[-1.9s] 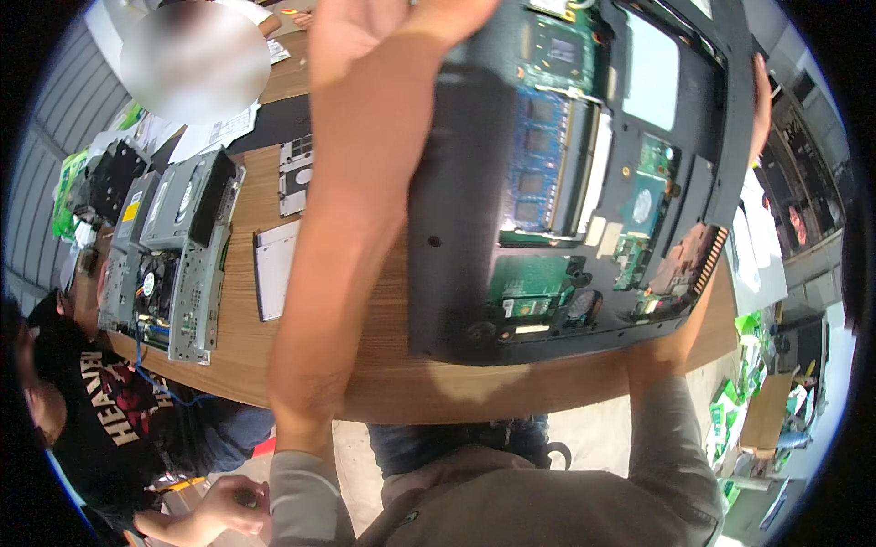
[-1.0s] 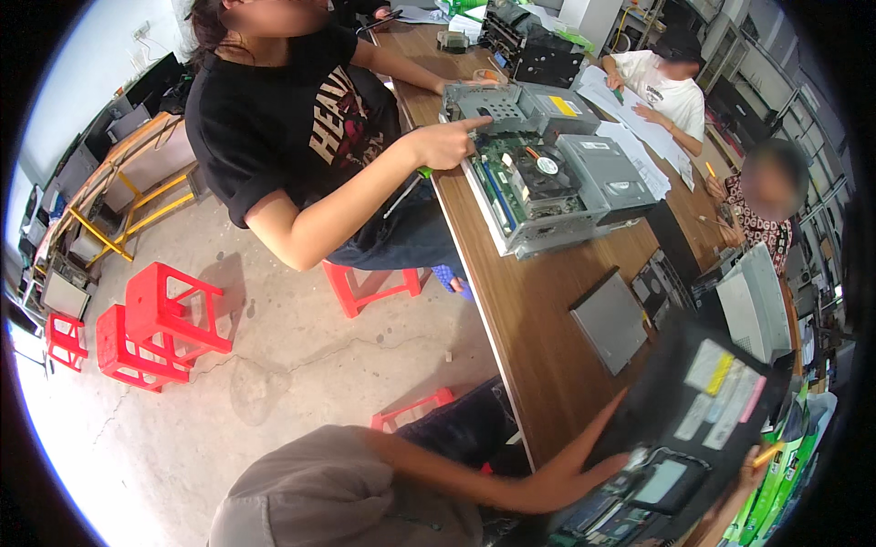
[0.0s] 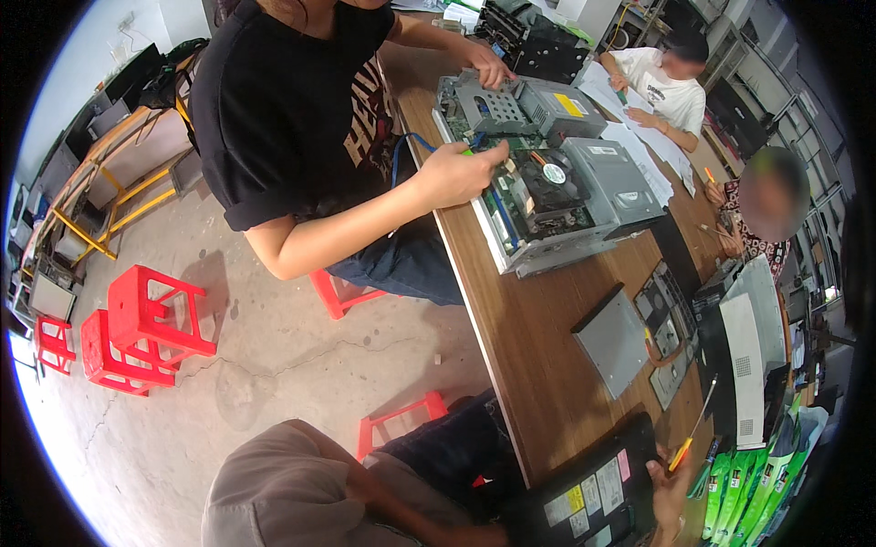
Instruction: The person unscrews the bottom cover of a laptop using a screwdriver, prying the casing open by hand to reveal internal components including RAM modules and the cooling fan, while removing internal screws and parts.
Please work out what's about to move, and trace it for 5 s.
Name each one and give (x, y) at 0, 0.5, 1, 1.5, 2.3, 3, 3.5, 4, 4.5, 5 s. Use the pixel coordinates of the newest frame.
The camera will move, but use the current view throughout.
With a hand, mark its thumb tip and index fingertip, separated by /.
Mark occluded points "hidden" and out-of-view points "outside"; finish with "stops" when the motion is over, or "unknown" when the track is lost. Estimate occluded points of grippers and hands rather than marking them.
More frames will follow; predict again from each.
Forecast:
black laptop with open underside: (589, 517) (600, 500) (588, 500) (589, 503) (580, 513) (598, 502) (597, 495) (611, 494) (617, 490) (619, 485)
yellow and red handled screwdriver: (688, 439) (688, 446) (684, 443) (685, 443) (680, 493) (668, 492) (679, 494) (613, 530) (645, 519) (678, 507)
left hand: outside (503, 539)/(497, 533) (529, 129)/(533, 104) (577, 165)/(590, 136) (647, 484)/(664, 462) (659, 468)/(668, 456) (597, 463)/(635, 449) (517, 512)/(564, 458) (563, 508)/(582, 467) (560, 509)/(576, 479)
right hand: (651, 467)/(675, 443) (655, 458)/(686, 444) (652, 456)/(679, 442) (652, 457)/(677, 442) (637, 518)/(677, 486) (640, 504)/(677, 488) (638, 507)/(677, 492) (584, 543)/(611, 533) (603, 524)/(618, 529) (635, 503)/(650, 504)

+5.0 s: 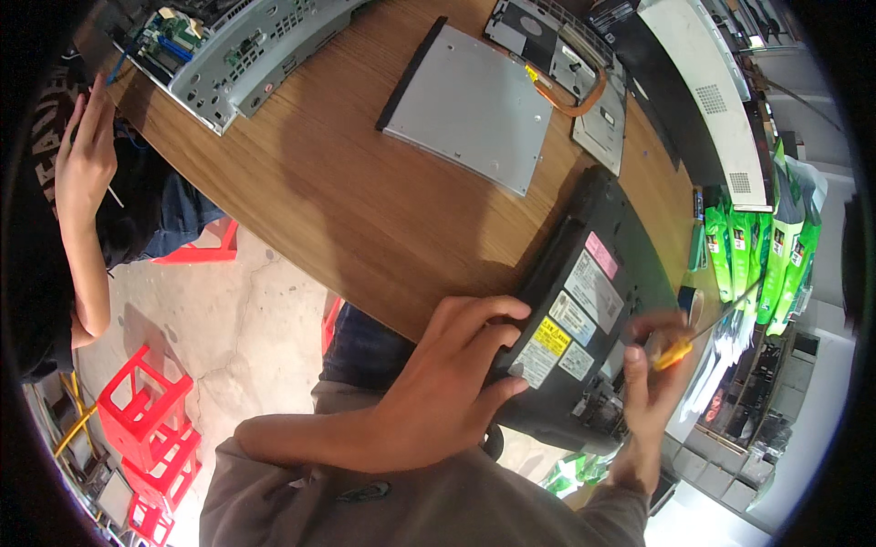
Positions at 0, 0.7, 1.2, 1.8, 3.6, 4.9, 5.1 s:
black laptop with open underside: (591, 328) (576, 343) (574, 355) (574, 354) (600, 346) (595, 339) (593, 339)
yellow and red handled screwdriver: (691, 341) (651, 235) (706, 244) (695, 225) (682, 255) (682, 229) (682, 229)
small beige piece of tape: hidden (610, 264) (653, 271) (646, 255) hidden hidden hidden
left hand: (518, 388)/(520, 342) (488, 433)/(529, 349) (485, 426)/(518, 381) (471, 423)/(513, 372) (620, 222)/(618, 214) (628, 218)/(621, 210) (627, 217)/(625, 210)
right hand: (626, 343)/(650, 336) (589, 294)/(600, 264) (646, 310)/(651, 262) (644, 285)/(637, 246) (668, 274)/(668, 268) (653, 251)/(657, 252) (648, 242)/(653, 245)

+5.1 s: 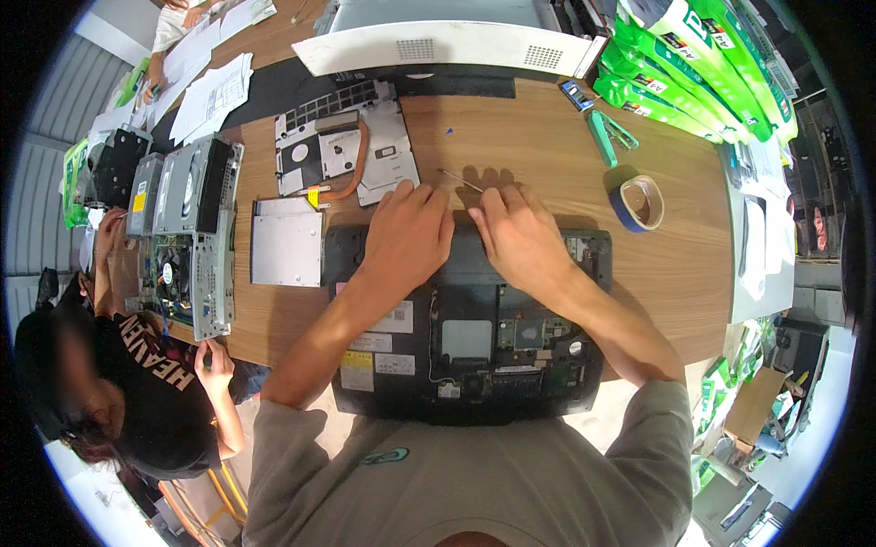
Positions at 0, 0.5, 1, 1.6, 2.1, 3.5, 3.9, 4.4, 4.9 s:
left hand: (444, 211)/(440, 207) (451, 211)/(444, 208) (455, 207)/(446, 206) (454, 203)/(442, 209) (451, 201)/(437, 208) (455, 195)/(441, 202) (442, 194)/(431, 202) (439, 194)/(426, 204) (431, 197)/(419, 202)
right hand: (477, 213)/(492, 208) (481, 210)/(497, 204) (484, 208)/(494, 197) (474, 224)/(450, 205) (454, 225)/(439, 225) (450, 207)/(448, 217) (444, 210)/(439, 218) (449, 213)/(441, 216) (472, 205)/(470, 201)

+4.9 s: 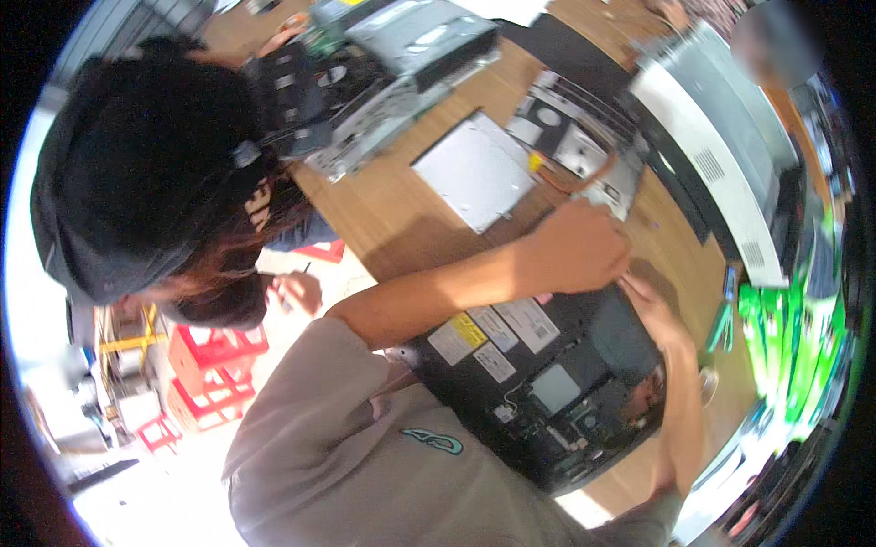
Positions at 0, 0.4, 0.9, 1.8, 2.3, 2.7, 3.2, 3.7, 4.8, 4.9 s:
black laptop with open underside: (541, 369) (547, 367) (541, 360) (523, 341) (525, 329) (520, 331) (521, 334) (521, 347) stops
left hand: (621, 260)/(606, 252) (626, 266)/(601, 267) (622, 262)/(598, 262) (444, 311)/(468, 300) (448, 307)/(469, 294) (448, 299)/(467, 285) (465, 291)/(474, 259) (451, 351)/(464, 310) (435, 405)/(464, 330) (435, 405)/(465, 330)
right hand: (620, 285)/(613, 277) (631, 287)/(626, 269) (629, 296)/(624, 284) (622, 285)/(623, 269) (622, 275)/(623, 262) (620, 274)/(621, 259) (620, 275)/(623, 263) (625, 266)/(630, 251) stops

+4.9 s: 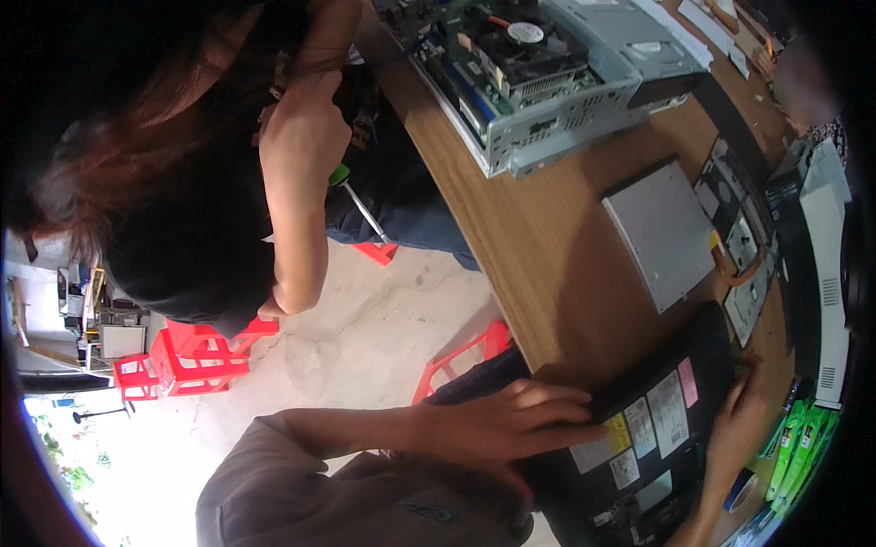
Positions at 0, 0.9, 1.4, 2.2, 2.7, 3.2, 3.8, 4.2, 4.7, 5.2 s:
left hand: (519, 502)/(596, 428) (535, 473)/(601, 430) (526, 486)/(599, 433) stops
right hand: (747, 371)/(749, 354) (742, 322)/(733, 327) (736, 313)/(733, 311) (721, 288)/(721, 286) (718, 277)/(718, 280) (719, 274)/(720, 281) (715, 274)/(715, 279) (712, 275)/(714, 279) stops

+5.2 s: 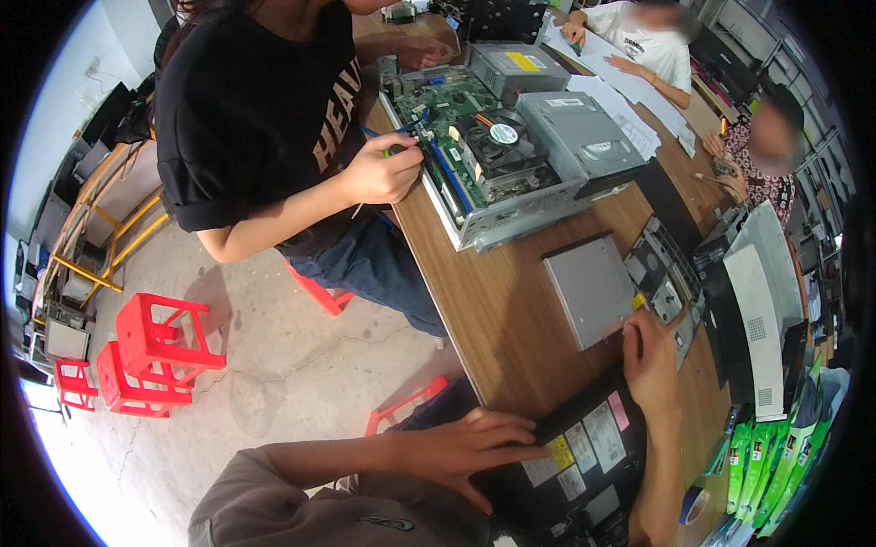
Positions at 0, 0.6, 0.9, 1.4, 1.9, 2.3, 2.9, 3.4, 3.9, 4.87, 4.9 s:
left hand: (485, 510)/(544, 449) (486, 508)/(546, 448) (488, 508)/(545, 449) (486, 510)/(545, 452) (487, 504)/(534, 442) (482, 513)/(521, 449) (490, 510)/(519, 456) (478, 500)/(512, 456) (475, 502)/(511, 461) (479, 473)/(507, 458) (480, 473)/(507, 458)
right hand: (634, 328)/(635, 327) (633, 326)/(634, 326) (634, 326)/(634, 326) (629, 339)/(633, 331) (533, 437)/(548, 433) (527, 440)/(547, 445) (532, 438)/(548, 440) (519, 451)/(527, 446) (523, 450)/(528, 445) (532, 441)/(535, 439) (532, 441)/(535, 438)

